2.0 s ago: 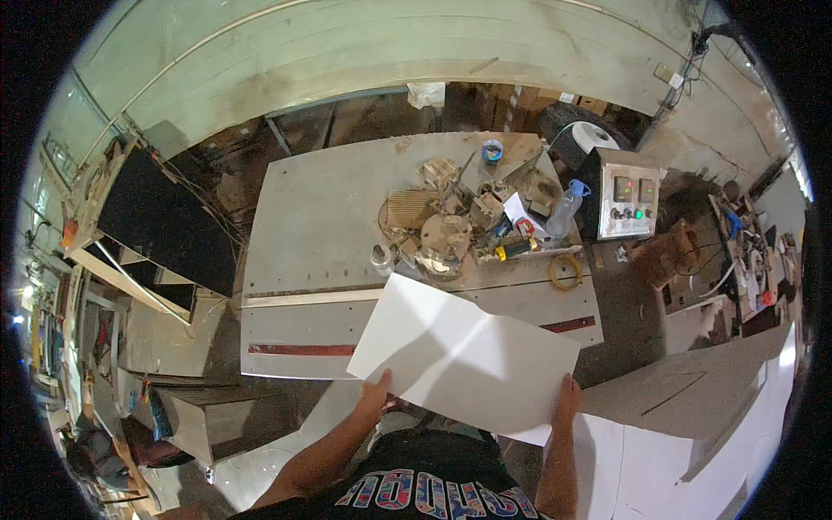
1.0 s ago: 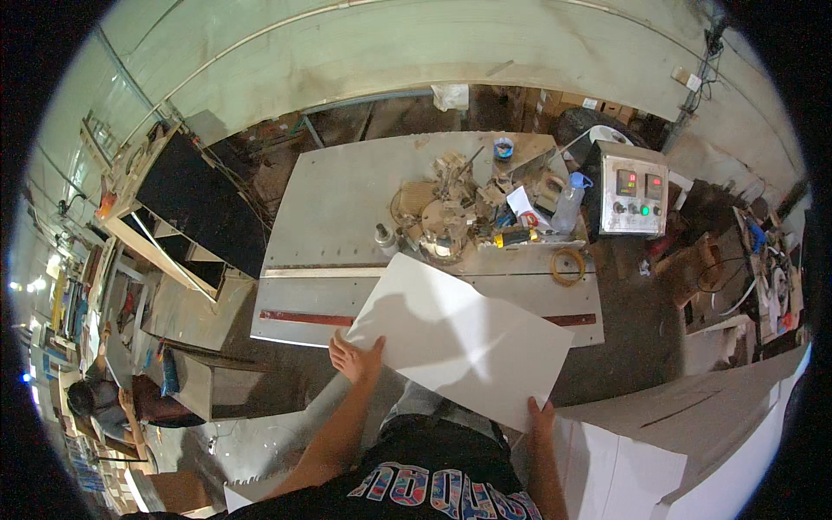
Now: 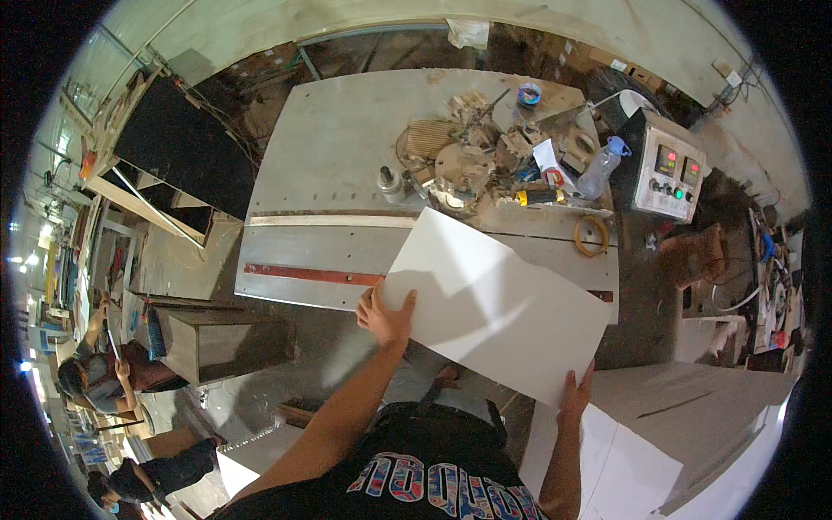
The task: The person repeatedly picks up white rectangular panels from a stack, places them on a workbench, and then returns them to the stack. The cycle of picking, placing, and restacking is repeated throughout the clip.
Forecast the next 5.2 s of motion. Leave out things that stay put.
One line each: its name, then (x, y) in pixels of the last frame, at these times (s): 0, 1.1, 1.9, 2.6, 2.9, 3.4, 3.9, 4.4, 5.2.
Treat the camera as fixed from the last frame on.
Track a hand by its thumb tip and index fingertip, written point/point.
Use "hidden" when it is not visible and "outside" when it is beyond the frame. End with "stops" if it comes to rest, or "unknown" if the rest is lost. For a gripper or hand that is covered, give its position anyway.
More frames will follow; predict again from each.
white notched panel: (494, 305) (431, 278) (391, 260) (353, 253) (336, 247) (314, 249) (293, 242) (241, 305) (291, 465)
left hand: (412, 296)/(380, 281) (348, 273)/(318, 267) (369, 280)/(335, 268) (325, 268)/(292, 256) (278, 256)/(248, 250) (248, 258)/(240, 263) (240, 276)/(238, 288) (215, 359)/(227, 374) (318, 518)/outside
right hand: (569, 373)/(589, 359) (526, 348)/(551, 335) (453, 358)/(480, 312) (410, 357)/(432, 301) (388, 344)/(413, 294) (360, 334)/(383, 279) (368, 282)/(387, 245) (355, 223)/(365, 207) (283, 344)/(288, 331)

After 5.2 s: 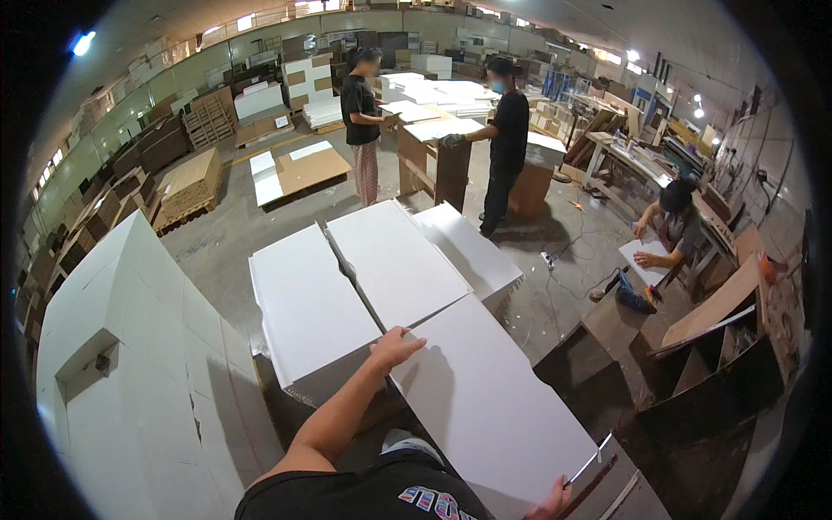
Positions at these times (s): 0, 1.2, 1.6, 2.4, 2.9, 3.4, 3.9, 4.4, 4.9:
white notched panel: (491, 403) (400, 238) (389, 247) (389, 247) (389, 247) (389, 247) hidden hidden hidden
white notched panel: hidden hidden hidden (118, 500) (118, 500) (118, 500) (117, 494) outside outside
left hand: (425, 341)/(408, 333) (394, 267)/(383, 253) (462, 315)/(462, 300) outside outside outside outside outside outside
right hand: (561, 476)/(562, 476) (456, 289)/(457, 287) (500, 380)/(497, 378) outside outside (157, 448)/(134, 431) (172, 462)/(145, 443) (207, 504)/(203, 499) outside

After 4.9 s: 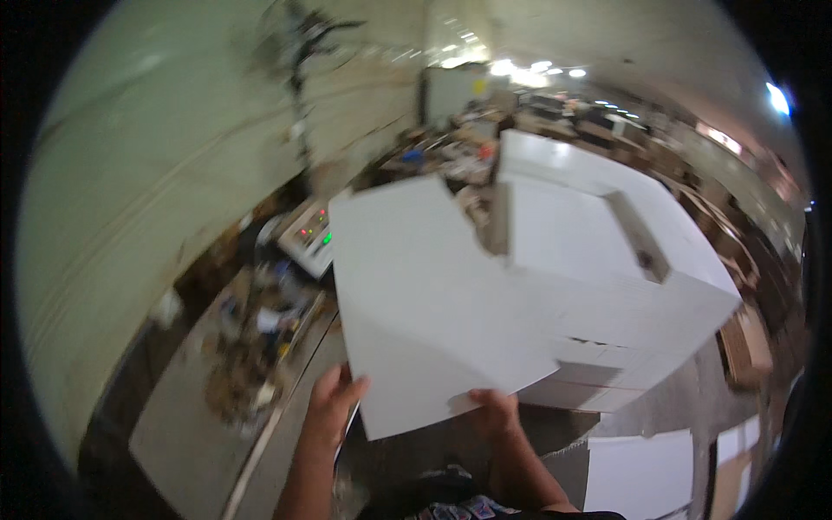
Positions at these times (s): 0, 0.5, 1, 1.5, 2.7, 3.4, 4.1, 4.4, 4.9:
white notched panel: (429, 305) (271, 401) (289, 479) (327, 468) (350, 406) (327, 439) (304, 464) (291, 469) (275, 488)
left hand: (362, 376)/(366, 364) (160, 457)/(172, 438) outside outside (321, 461)/(305, 481) (286, 493)/(276, 510) (306, 477)/(284, 492) (293, 481)/(276, 496) (273, 504)/(261, 517)
right hand: (473, 388)/(471, 369) (416, 384)/(413, 380) (324, 401)/(325, 405) (387, 399)/(392, 406) (414, 356)/(407, 338) (397, 390)/(390, 370) (370, 416)/(370, 390) (371, 458)/(350, 410) (358, 477)/(324, 437)

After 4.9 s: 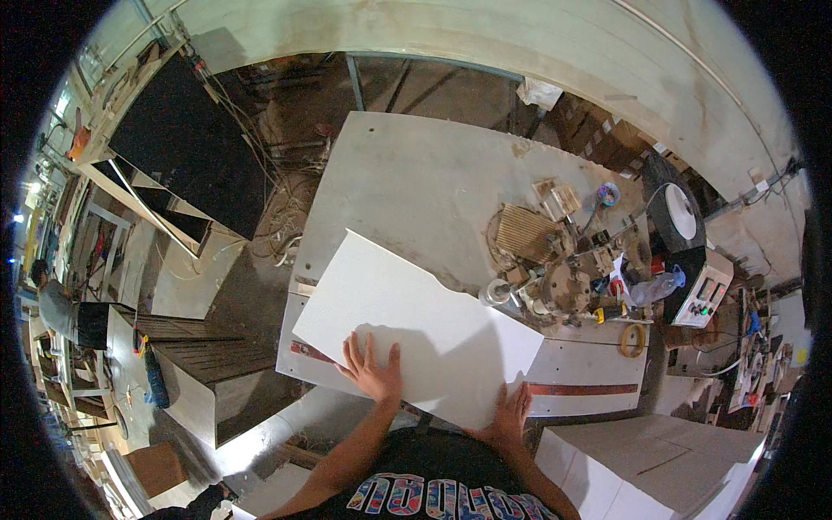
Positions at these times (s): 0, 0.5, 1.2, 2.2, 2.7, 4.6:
white notched panel: (416, 331) (394, 320) (352, 310) (325, 428) outside outside
left hand: (397, 348)/(371, 335) (320, 306)/(284, 291) (268, 311)/(258, 312) (291, 499)/(298, 497) outside outside
right hand: (464, 428)/(505, 385) (434, 418)/(476, 370) (423, 382)/(450, 331) (400, 327)/(401, 318) (354, 426)/(341, 408) outside

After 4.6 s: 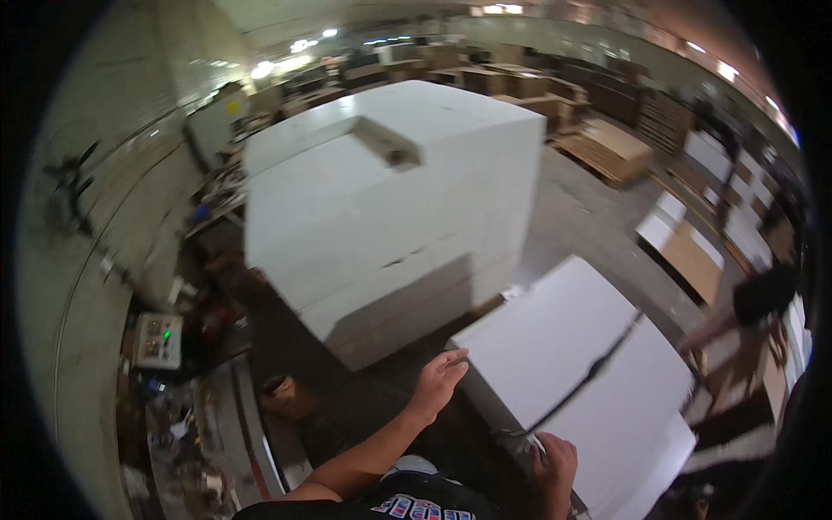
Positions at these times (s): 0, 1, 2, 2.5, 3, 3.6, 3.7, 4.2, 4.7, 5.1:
white notched panel: (312, 201) (259, 196) (204, 253) (204, 379) (239, 485) outside outside outside (258, 487) (238, 447)
left hand: (466, 366)/(469, 355) (243, 260)/(242, 271) (219, 332)/(211, 330) (206, 460)/(210, 459) outside outside outside outside outside (285, 509)/outside
right hand: (535, 454)/(540, 439) (327, 350)/(317, 333) (332, 314)/(325, 307) (302, 331)/(305, 333) (256, 402)/(265, 398) (280, 431)/(278, 418) (290, 429)/(284, 408) (284, 436)/(280, 420) (300, 414)/(302, 406) (277, 380)/(269, 367)

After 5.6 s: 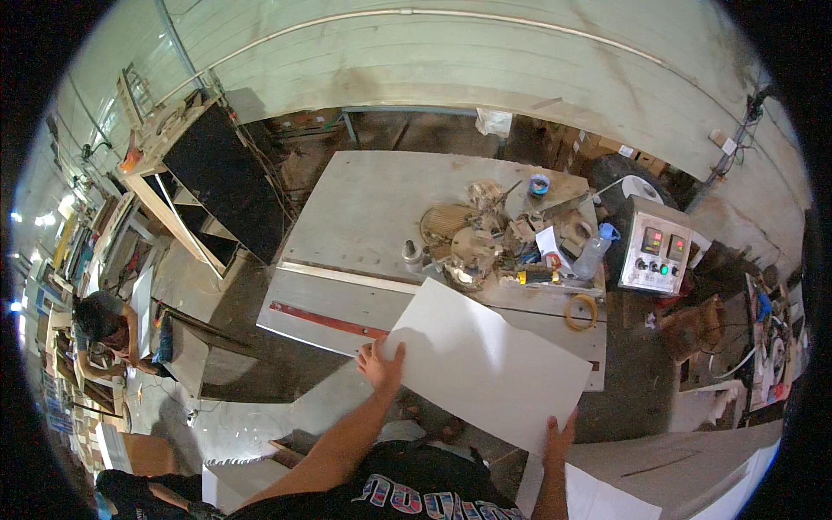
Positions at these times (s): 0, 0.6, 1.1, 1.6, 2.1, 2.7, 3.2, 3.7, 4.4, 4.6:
white notched panel: (485, 364) (449, 349) (420, 334) (400, 321) (380, 312) (351, 294) (333, 296) (317, 276) (298, 318) (291, 367)
left hand: (403, 349)/(383, 339) (368, 324)/(349, 324) (338, 302)/(322, 297) (404, 342)/(384, 328) (374, 329)/(357, 317) (333, 304)/(314, 291) (280, 283)/(257, 275) (263, 298)/(255, 303) (225, 374)/(230, 389) (239, 431)/(244, 449)
right hand: (552, 418)/(574, 405) (515, 412)/(541, 401) (482, 404)/(512, 394) (442, 395)/(480, 375) (424, 404)/(440, 368) (384, 383)/(402, 345) (369, 372)/(382, 332) (372, 316)/(389, 296) (408, 294)/(412, 290) (381, 289)/(387, 284)

